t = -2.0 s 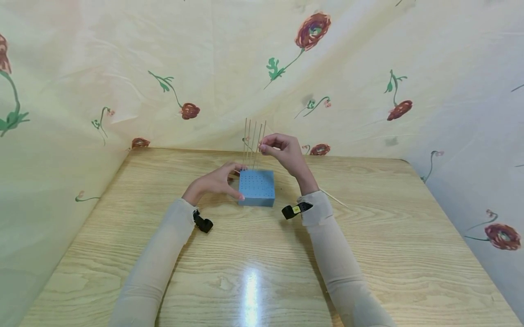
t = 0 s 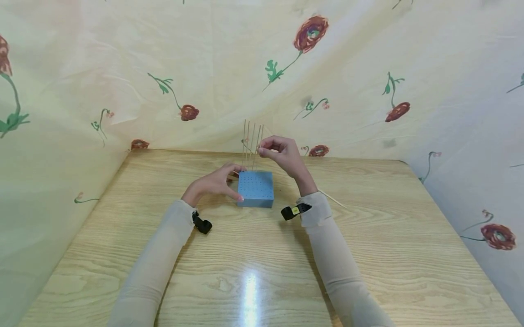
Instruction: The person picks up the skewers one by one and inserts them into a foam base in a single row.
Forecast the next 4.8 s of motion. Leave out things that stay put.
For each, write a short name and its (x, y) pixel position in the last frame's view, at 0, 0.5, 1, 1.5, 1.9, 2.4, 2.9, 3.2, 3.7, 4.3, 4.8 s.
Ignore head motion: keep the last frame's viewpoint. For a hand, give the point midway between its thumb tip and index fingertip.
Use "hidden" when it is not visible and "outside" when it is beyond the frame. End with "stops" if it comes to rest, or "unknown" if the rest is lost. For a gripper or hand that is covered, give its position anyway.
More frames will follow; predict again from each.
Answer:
right hand: (267, 150) (267, 152) (277, 153) (305, 170) (319, 181) (319, 182) (318, 183) (319, 182) (319, 181) (321, 183) (322, 184)

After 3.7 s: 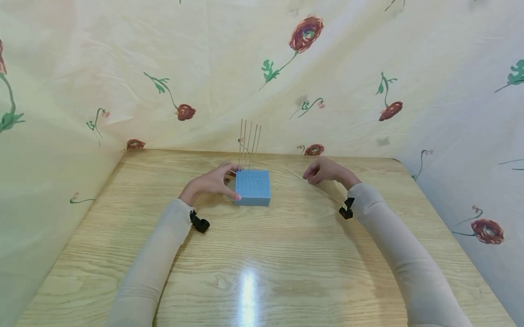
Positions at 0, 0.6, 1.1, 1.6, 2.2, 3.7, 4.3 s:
thin wooden skewer: (314, 186) (315, 187) (315, 187) (316, 187) (316, 187) (304, 170) (298, 161)
right hand: (315, 180) (317, 182) (318, 183) (318, 183) (317, 183) (309, 166) (305, 159)

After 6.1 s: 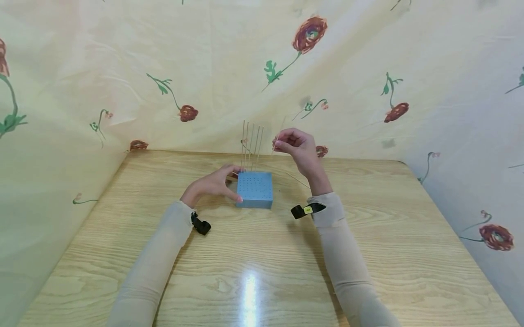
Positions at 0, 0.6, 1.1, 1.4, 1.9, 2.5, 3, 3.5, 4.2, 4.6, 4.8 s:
thin wooden skewer: (278, 141) (271, 143) (269, 144) (268, 144) (268, 144) (267, 145) stops
right hand: (285, 141) (279, 141) (277, 142) (276, 142) (276, 143) (275, 143) stops

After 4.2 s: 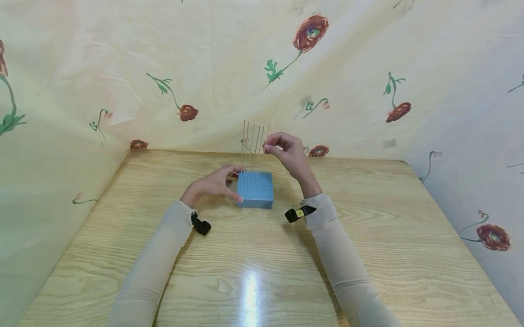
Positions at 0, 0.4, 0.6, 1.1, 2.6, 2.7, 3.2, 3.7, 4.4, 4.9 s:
right hand: (273, 145) (273, 145) (272, 145) (272, 146) (273, 146) (273, 147) (273, 149) (280, 154) (302, 168) (320, 185)

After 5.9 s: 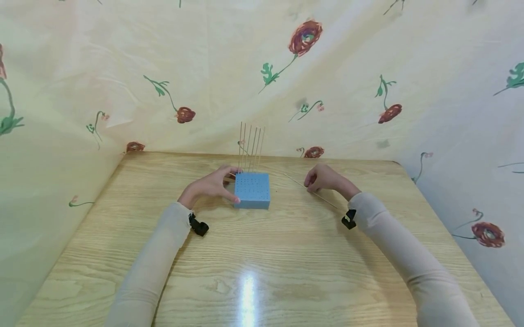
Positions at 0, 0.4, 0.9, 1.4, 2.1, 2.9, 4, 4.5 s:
thin wooden skewer: (313, 192) (313, 192) (306, 188) (294, 169) (281, 142) (270, 145) (266, 147) (266, 149)
right hand: (316, 189) (316, 190) (312, 185) (302, 169) (287, 148) (277, 149) (273, 151) (273, 152)

